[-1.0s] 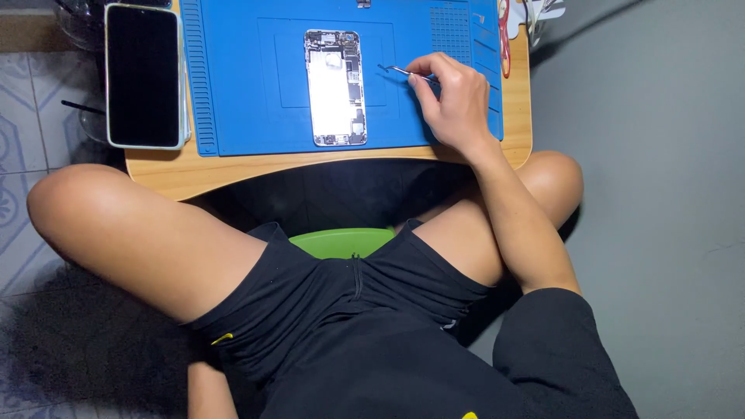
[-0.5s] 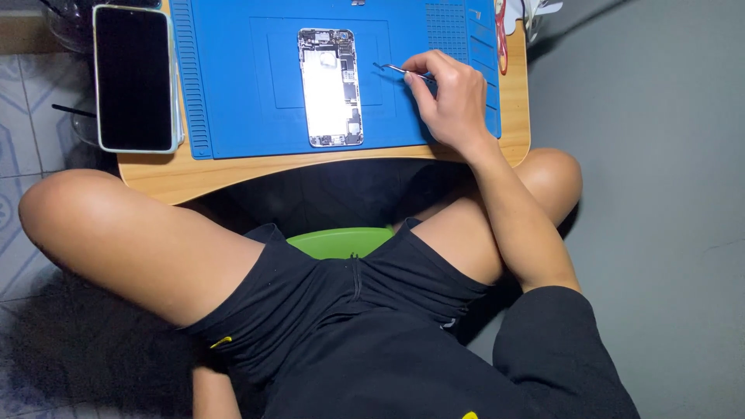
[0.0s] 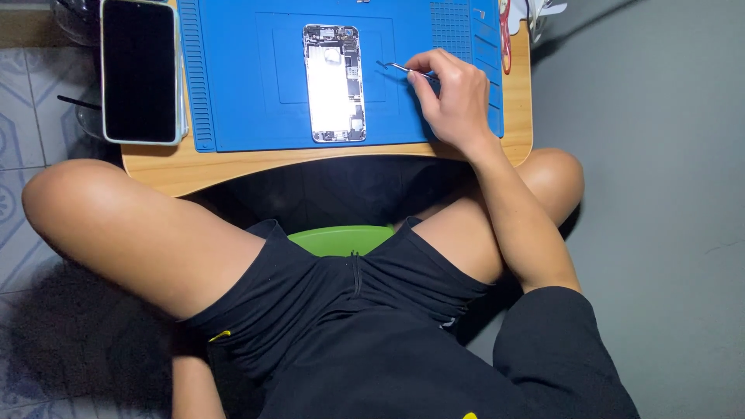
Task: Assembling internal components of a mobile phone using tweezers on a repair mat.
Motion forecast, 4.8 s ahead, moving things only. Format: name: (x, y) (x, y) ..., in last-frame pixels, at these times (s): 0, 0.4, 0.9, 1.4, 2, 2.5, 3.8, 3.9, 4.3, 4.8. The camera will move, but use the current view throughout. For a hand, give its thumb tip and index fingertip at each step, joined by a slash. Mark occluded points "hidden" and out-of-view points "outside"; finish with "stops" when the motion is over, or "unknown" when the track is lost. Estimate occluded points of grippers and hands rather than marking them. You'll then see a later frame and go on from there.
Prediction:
curved metal tweezers: (416, 72) (421, 69) (372, 51) (352, 50) (369, 37) (347, 35) (340, 33) stops
left hand: (69, 323)/(73, 321) (24, 287)/(20, 284) (317, 73)/(302, 49) (322, 69)/(309, 38) (317, 67)/(318, 37) (319, 66)/(316, 35) (321, 69)/(316, 43) stops
right hand: (413, 72)/(410, 68) (419, 70)/(415, 66) (363, 48)/(358, 44) (349, 54)/(343, 52) (362, 34)/(358, 28) (335, 37)/(332, 39) (333, 39)/(328, 37) (336, 41)/(328, 35) (339, 43)/(330, 41) (337, 43)/(331, 41)

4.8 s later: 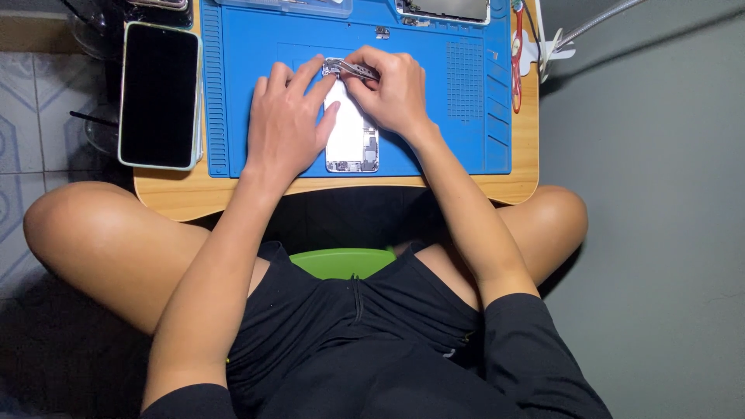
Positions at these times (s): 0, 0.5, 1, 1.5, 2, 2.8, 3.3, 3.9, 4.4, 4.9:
curved metal tweezers: (357, 70) (360, 66) (360, 67) (359, 67) (360, 66) (387, 29) (437, 22) (398, 30) (348, 32) (345, 33)
right hand: (353, 75)/(346, 72) (349, 70)/(348, 65) (348, 70)/(346, 71) (348, 68)/(345, 69) (348, 68)/(344, 69) (384, 39)/(376, 34) (427, 36)/(429, 21) (380, 34)/(376, 32) (331, 34)/(333, 46) (330, 37)/(331, 47)

